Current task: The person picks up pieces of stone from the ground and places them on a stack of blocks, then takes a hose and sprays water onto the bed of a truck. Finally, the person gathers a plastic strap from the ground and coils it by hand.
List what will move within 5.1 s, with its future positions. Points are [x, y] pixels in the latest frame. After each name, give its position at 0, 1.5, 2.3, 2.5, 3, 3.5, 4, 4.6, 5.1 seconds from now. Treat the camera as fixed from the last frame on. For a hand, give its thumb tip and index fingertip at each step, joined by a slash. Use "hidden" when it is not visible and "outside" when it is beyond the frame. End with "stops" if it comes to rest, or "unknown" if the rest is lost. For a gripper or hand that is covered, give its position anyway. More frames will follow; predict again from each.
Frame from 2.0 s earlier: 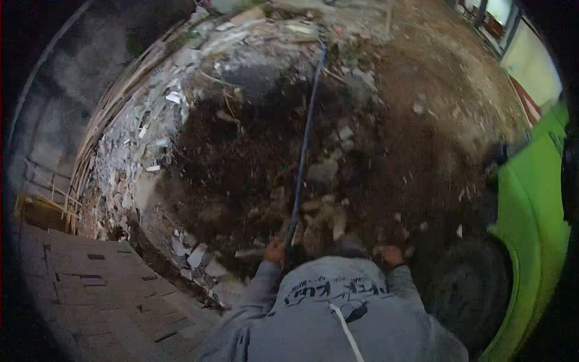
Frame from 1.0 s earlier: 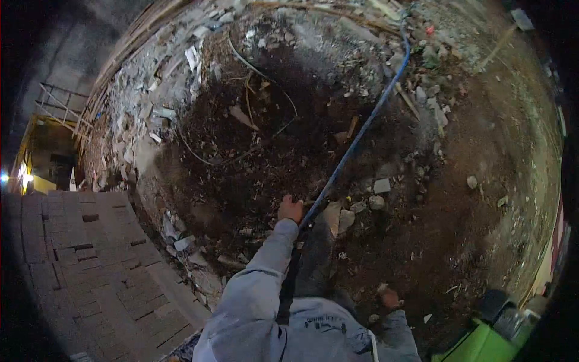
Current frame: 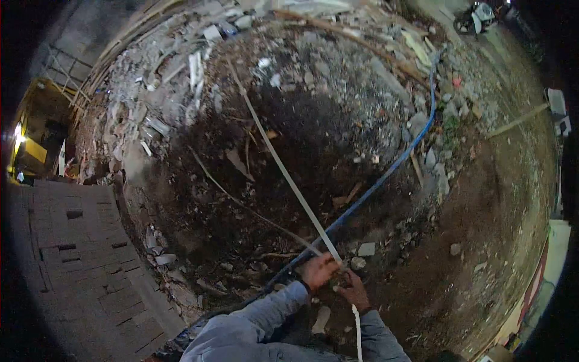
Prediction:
pale green plastic strap: [331, 253] [496, 340] hidden hidden hidden outside outside outside outside
left hand: [337, 260]/[337, 261] [488, 353]/[479, 351] [501, 337]/[496, 336] outside/[480, 360] outside [447, 353]/[442, 355] [486, 304]/[486, 300] [465, 340]/[463, 340] [458, 344]/[455, 341]
right hand: [338, 286]/[347, 272] outside/[416, 358] [493, 335]/[491, 336] [473, 357]/[470, 360] outside outside outside [473, 359]/[471, 351] outside

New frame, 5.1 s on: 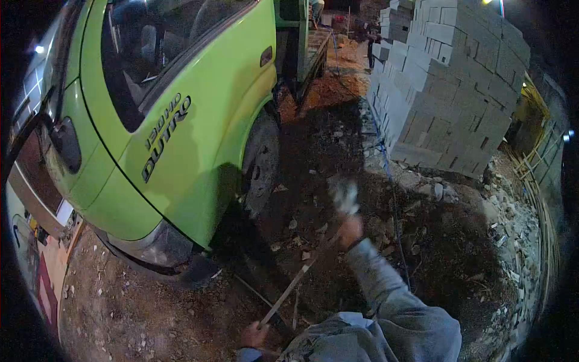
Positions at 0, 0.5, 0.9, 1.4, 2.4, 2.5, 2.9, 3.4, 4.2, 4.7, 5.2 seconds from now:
pale green plastic strap: [333, 231] [355, 200] [326, 220] [348, 182] [159, 345] [145, 342] [113, 309] [79, 306] [55, 268] [52, 226] [53, 212]
left hand: [268, 326]/[259, 323] [222, 319]/[216, 323] [225, 323]/[227, 328] [237, 340]/[239, 340] [172, 355]/[175, 353] [155, 352]/[158, 351] [131, 316]/[136, 317] [81, 310]/[82, 311] [57, 261]/[56, 264] [53, 226]/[56, 229] [52, 212]/[53, 215]
right hand: [343, 211]/[340, 210] [363, 179]/[361, 178] [320, 201]/[321, 198] [345, 167]/[341, 172] [175, 356]/[172, 354] [161, 348]/[156, 345] [131, 321]/[133, 319] [91, 286]/[94, 283] [75, 252]/[78, 251] [56, 224]/[59, 224] [61, 204]/[63, 204]

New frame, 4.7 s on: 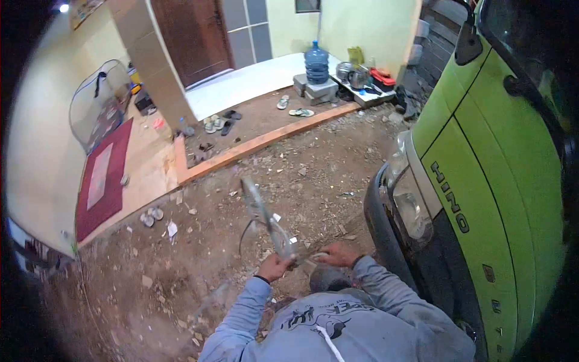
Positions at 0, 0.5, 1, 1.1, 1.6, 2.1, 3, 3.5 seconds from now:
pale green plastic strap: [274, 233] [255, 156] [267, 98] [280, 95] [365, 67] [395, 64] [416, 57] [433, 65]
left hand: [295, 256]/[293, 257] [257, 160]/[255, 168] [249, 99]/[252, 102] [266, 89]/[268, 92] [363, 71]/[362, 77] [399, 63]/[399, 67] [424, 59]/[419, 65] [434, 64]/[434, 66]
right hand: [317, 260]/[320, 256] [302, 160]/[304, 159] [350, 112]/[352, 114] [350, 118]/[352, 121] [360, 66]/[361, 66] [401, 71]/[402, 70] [425, 64]/[427, 60] [433, 67]/[434, 66]

